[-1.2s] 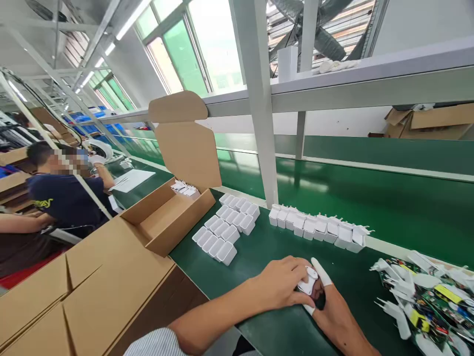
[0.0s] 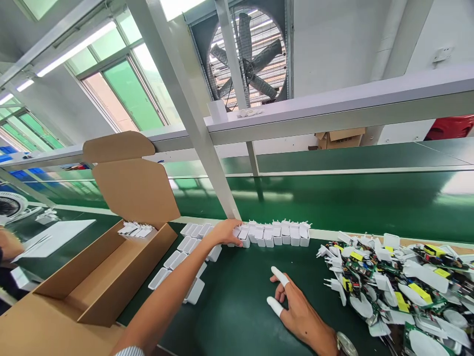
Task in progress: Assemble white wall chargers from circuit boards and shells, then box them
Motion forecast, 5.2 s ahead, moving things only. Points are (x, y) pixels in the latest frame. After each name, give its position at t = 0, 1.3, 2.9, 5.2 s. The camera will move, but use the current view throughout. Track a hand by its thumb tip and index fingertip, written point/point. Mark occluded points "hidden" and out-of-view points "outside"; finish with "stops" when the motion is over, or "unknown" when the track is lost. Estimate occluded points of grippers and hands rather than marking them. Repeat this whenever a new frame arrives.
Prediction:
white wall charger: (238, 232) (139, 248) hidden hidden
bunch of white chargers: (247, 233) (133, 241) (134, 233) hidden
left hand: (241, 246)/(245, 229) (152, 252)/(141, 232) (154, 231)/(145, 231) unknown

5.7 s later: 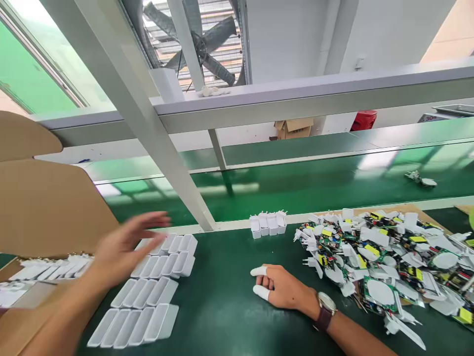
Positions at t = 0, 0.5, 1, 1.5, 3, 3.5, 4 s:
bunch of white chargers: (264, 225) (262, 225) (256, 234) (257, 234) outside hidden hidden
left hand: (189, 238)/(187, 215) (271, 230)/(266, 219) (278, 226)/(284, 204) (263, 252)/(251, 203) (35, 320)/outside unknown
right hand: (259, 290)/(251, 280) (268, 282)/(257, 273) (280, 255)/(273, 244) (276, 249)/(276, 226) (263, 275)/(260, 267) unknown

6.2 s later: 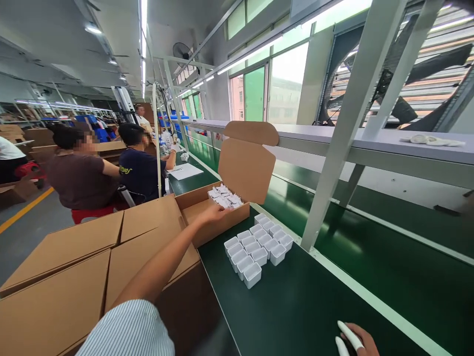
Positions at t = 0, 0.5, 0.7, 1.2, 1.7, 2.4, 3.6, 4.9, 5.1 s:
white charger shell: hidden (292, 233) (292, 233) (292, 231) (312, 239) (332, 308) (333, 310) (344, 318) (347, 327)
circuit board with white plug: outside outside outside outside (438, 296) (376, 343) (352, 312) (341, 311) (347, 314)

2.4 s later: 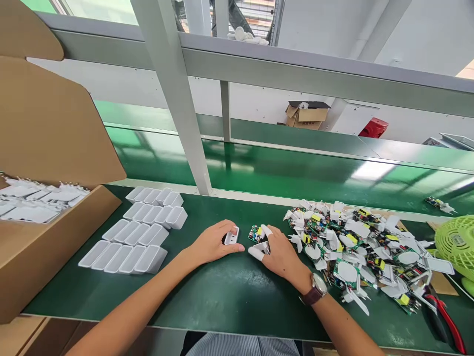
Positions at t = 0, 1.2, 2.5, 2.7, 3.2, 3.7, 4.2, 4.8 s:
white charger shell: (231, 236) (231, 237) (239, 236) (241, 241) (242, 238) (244, 239) stops
circuit board with white plug: (257, 234) (236, 235) (233, 237) (236, 236) (236, 230) (239, 229) (239, 231) (245, 235)
left hand: (243, 249)/(235, 238) (235, 246)/(236, 220) (235, 250)/(240, 220) (235, 242)/(238, 218) (233, 237)/(231, 210) (238, 240)/(230, 210) (236, 238)/(229, 210) (250, 253)/(240, 223)
right hand: (257, 246)/(261, 228) (253, 248)/(246, 223) (254, 242)/(244, 233) (248, 244)/(238, 233) (247, 248)/(238, 237) (247, 246)/(239, 234) (245, 244)/(239, 234) (251, 234)/(242, 236)

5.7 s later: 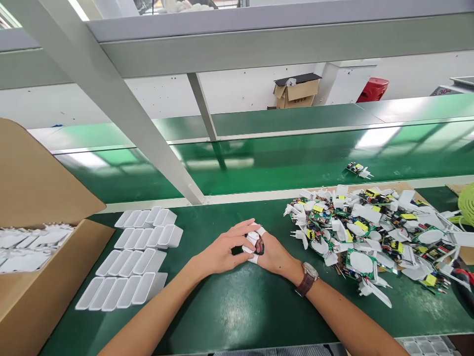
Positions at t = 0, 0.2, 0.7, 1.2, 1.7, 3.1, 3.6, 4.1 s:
white charger shell: (252, 242) (249, 243) (242, 221) (256, 211) stops
white charger shell: hidden hidden hidden (163, 239) (167, 239) (243, 256) stops
circuit board with white plug: hidden hidden hidden (323, 236) (279, 273) (255, 257) (253, 255) (251, 255)
left hand: (250, 254)/(253, 253) (254, 253)/(254, 245) (246, 232)/(246, 227) (257, 219)/(255, 209) (175, 245)/(166, 246) (250, 265)/(247, 239) (249, 263)/(244, 236) (252, 264)/(244, 235)
right hand: (245, 257)/(244, 234) (246, 257)/(248, 224) (251, 252)/(250, 221) (326, 236)/(317, 226) (281, 262)/(263, 248) (269, 267)/(256, 250) (266, 266)/(253, 246) (265, 263)/(251, 241)

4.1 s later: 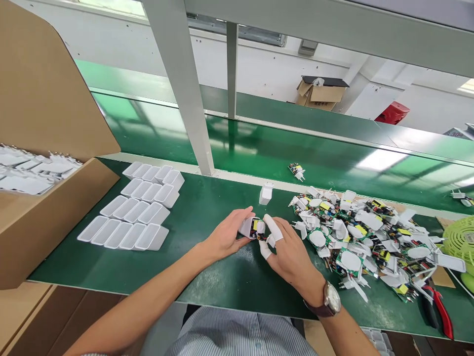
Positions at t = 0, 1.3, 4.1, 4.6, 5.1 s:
left hand: (252, 238)/(253, 209) (251, 237)/(250, 206) (209, 326)/(208, 314) (208, 343)/(208, 331) (171, 342)/(172, 328)

